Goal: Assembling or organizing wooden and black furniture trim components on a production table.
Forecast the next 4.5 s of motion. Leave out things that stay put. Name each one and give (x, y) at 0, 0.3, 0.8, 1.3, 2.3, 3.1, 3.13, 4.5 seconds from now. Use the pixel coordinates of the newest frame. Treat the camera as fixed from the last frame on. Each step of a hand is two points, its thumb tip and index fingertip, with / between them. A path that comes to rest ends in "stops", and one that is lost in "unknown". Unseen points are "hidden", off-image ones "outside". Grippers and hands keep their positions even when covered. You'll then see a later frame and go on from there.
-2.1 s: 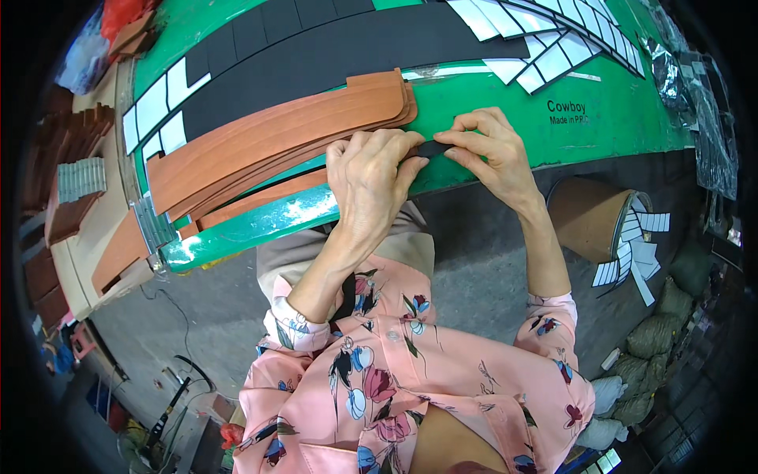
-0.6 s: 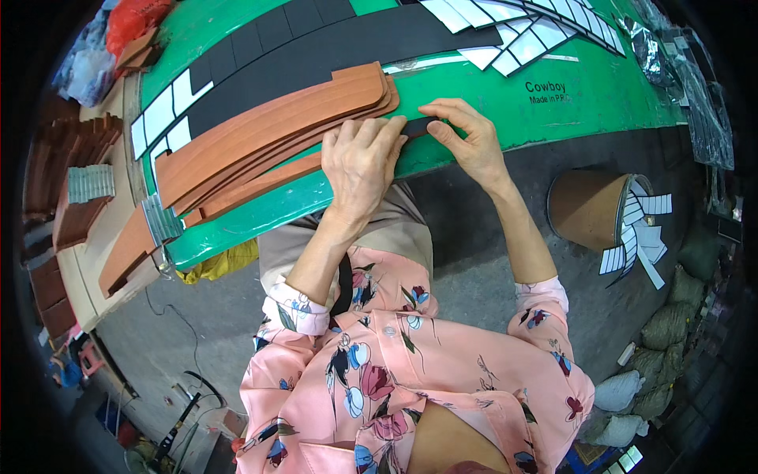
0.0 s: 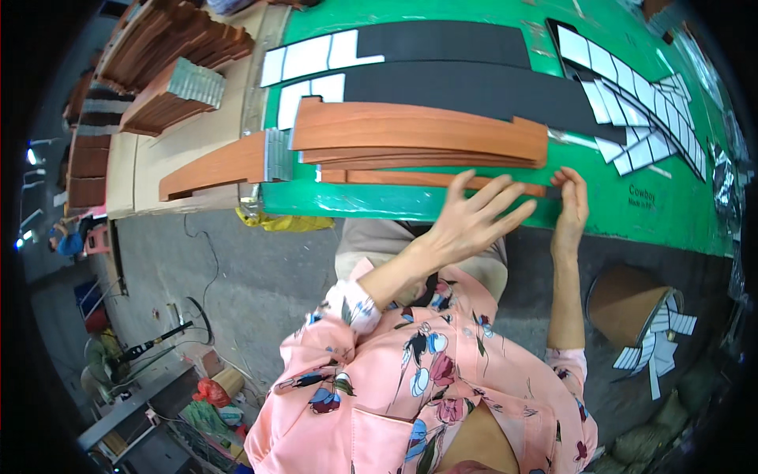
small black foam pad: (553, 192) (565, 197) hidden hidden hidden hidden hidden (536, 191)
small black foam pad: hidden hidden hidden hidden (365, 83) (368, 62) (366, 65) (346, 187)
left hand: (499, 216)/(522, 202) (353, 189)/(325, 169) (371, 188)/(348, 169) (377, 192)/(354, 172) (376, 185)/(353, 166) (374, 184)/(346, 159) (372, 185)/(343, 159) (336, 203)/(335, 194)
right hand: (571, 182)/(561, 169) (578, 182)/(570, 166) (395, 91)/(375, 81) (388, 97)/(368, 89) (385, 99)/(359, 88) (372, 60)/(379, 63) (370, 59)/(376, 63) (398, 215)/(386, 207)

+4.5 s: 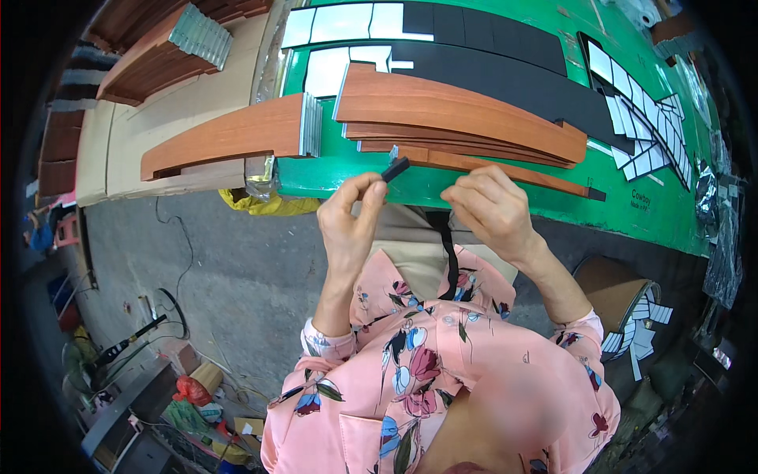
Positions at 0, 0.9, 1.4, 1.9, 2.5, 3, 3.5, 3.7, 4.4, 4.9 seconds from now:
curved wooden furniture leg: (503, 171) (503, 171) (528, 177) (520, 175) (521, 175) (522, 174) (529, 177) (520, 178) (504, 175) (463, 112)
small black foam pad: (597, 194) (597, 194) (594, 188) (588, 180) (587, 179) (587, 179) (593, 183) (596, 183) (599, 187) hidden
small black foam pad: (394, 169) (429, 205) (437, 177) (420, 176) (420, 176) (418, 175) (426, 171) (424, 172) (408, 170) hidden
left hand: (383, 187)/(379, 176) (405, 213)/(406, 207) (405, 174)/(397, 152) (417, 186)/(410, 164) (418, 188)/(412, 165) (418, 188)/(412, 165) (412, 182)/(408, 162) (406, 185)/(417, 169) (398, 177)/(392, 161) (341, 83)/(329, 77)
right hand: (456, 204)/(452, 196) (440, 209)/(436, 194) (440, 193)/(441, 171) (431, 187)/(429, 167) (432, 187)/(429, 166) (431, 185)/(428, 167) (452, 183)/(447, 160) (446, 194)/(433, 173) (612, 190)/(610, 179) (596, 135)/(592, 131)

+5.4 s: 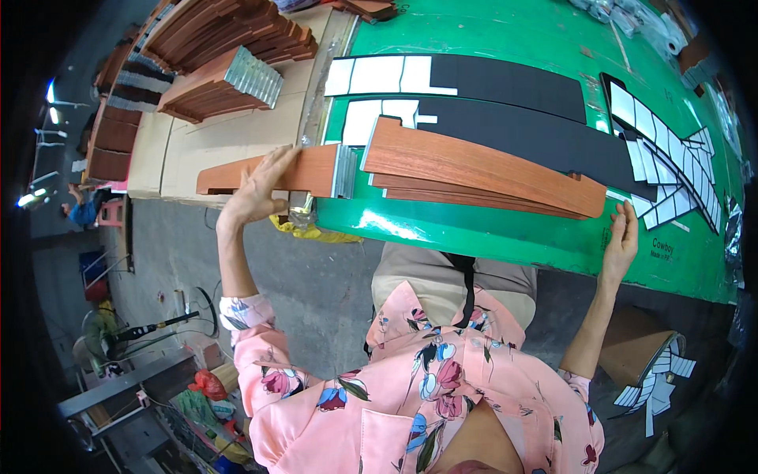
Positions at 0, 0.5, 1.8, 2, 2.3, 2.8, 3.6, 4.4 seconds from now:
curved wooden furniture leg: (278, 171) (251, 202) (479, 218) (478, 219) (474, 216) (427, 215) (489, 220) (490, 220)
small black foam pad: hidden hidden (434, 113) (429, 121) (447, 100) (448, 216) (424, 221) (423, 222)
left hand: (285, 197)/(296, 152) (275, 221)/(232, 175) (430, 226)/(420, 205) (430, 231)/(421, 207) (429, 224)/(418, 201) (433, 226)/(422, 203) (429, 231)/(420, 209) (428, 230)/(420, 210)
right hand: (622, 215)/(625, 201) (543, 241)/(541, 228) (438, 119)/(442, 107) (438, 115)/(439, 112) (453, 96)/(451, 96) (450, 224)/(444, 208) (432, 232)/(431, 216) (432, 231)/(428, 215)

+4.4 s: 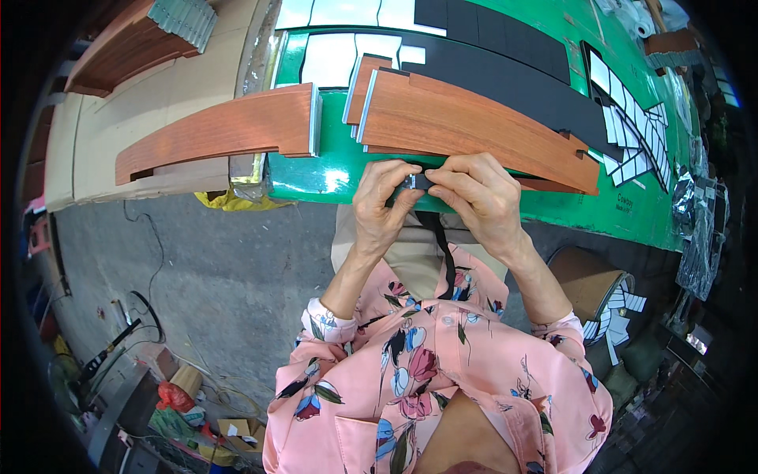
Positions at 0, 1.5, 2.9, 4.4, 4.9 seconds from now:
curved wooden furniture leg: (533, 185) (485, 186) (536, 189) (488, 183) (489, 179)
small black foam pad: hidden (418, 19) (593, 166) (565, 193) (564, 190)
left hand: (424, 191)/(414, 167) (412, 195)/(417, 177) (525, 195)/(530, 178) (555, 199)/(557, 186) (555, 197)/(561, 183)
right hand: (435, 193)/(436, 174) (437, 29)/(436, 27) (594, 177)/(582, 160) (572, 202)/(577, 191) (570, 200)/(574, 188)

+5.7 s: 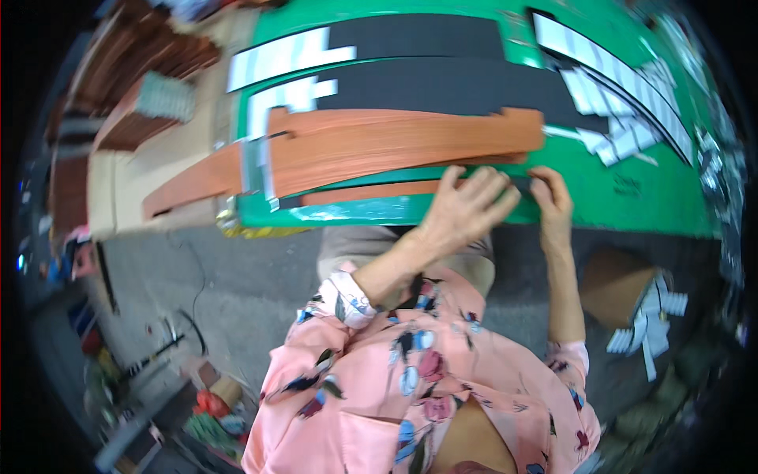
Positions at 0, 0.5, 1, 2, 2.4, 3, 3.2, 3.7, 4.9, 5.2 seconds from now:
curved wooden furniture leg: (397, 140) (397, 140) hidden hidden (422, 198) (444, 175) (446, 177) (447, 176) (437, 180) (437, 180)
curved wooden furniture leg: (397, 190) (404, 196) (388, 140) (418, 181) (431, 219) (449, 190) (451, 192) (451, 189) (437, 194) (437, 194)
stack of curved wooden legs: (480, 160) (480, 160) (480, 160) (408, 146) (413, 170) (439, 151) (441, 152) (442, 153) (436, 155) (436, 155)
small black foam pad: hidden hidden hidden hidden (559, 192) (566, 172) (567, 174) (555, 182) stops
small black foam pad: hidden hidden hidden hidden (299, 200) (318, 183) (310, 188) (305, 188) hidden hidden
small black foam pad: (290, 203) (301, 201) hidden hidden (291, 209) (319, 197) (312, 201) (305, 201) hidden hidden
small black foam pad: (521, 185) (529, 189) hidden hidden (563, 208) (569, 191) (567, 189) (556, 195) stops
left hand: (488, 212)/(507, 195) (304, 219)/(282, 206) (276, 148)/(255, 132) (297, 195)/(276, 148) (315, 237)/(262, 150) (262, 199)/(285, 129) (270, 191)/(291, 131) (267, 173)/(291, 138) (331, 167)/(301, 113) (362, 169)/(333, 121)
right hand: (535, 183)/(532, 170) (537, 193)/(544, 175) (553, 129)/(552, 119) (560, 185)/(546, 146) (549, 230)/(558, 162) (605, 179)/(575, 127) (602, 170)/(566, 123) (560, 187)/(568, 124) (600, 166)/(592, 113) (516, 152)/(534, 114)

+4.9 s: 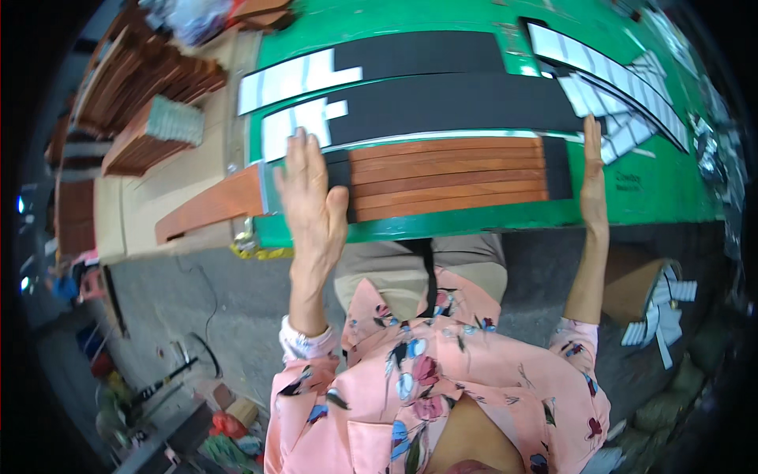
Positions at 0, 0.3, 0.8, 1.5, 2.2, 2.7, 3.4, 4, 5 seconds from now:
curved wooden furniture leg: (450, 193) (450, 193) (450, 193) (460, 197) (482, 193) (499, 190) (480, 200) hidden hidden
curved wooden furniture leg: (451, 207) (451, 207) (451, 207) (461, 207) (485, 205) (503, 204) (483, 215) hidden hidden
stack of curved wooden legs: (448, 168) (448, 168) (448, 168) (455, 176) (458, 191) (494, 170) (477, 179) (469, 174) outside
left hand: (354, 186)/(320, 135) (379, 187)/(349, 142) (291, 179)/(299, 178) (302, 159)/(312, 205) (319, 176)/(326, 209) (353, 245)/(312, 156) (367, 235)/(344, 165) (358, 243)/(327, 158) (300, 9)/(305, 20)
right hand: (598, 166)/(586, 118) (520, 161)/(533, 123) (587, 149)/(572, 153) (563, 132)/(559, 186) (565, 169)/(556, 205) (590, 221)/(582, 140) (575, 215)/(577, 149) (586, 212)/(582, 136) outside

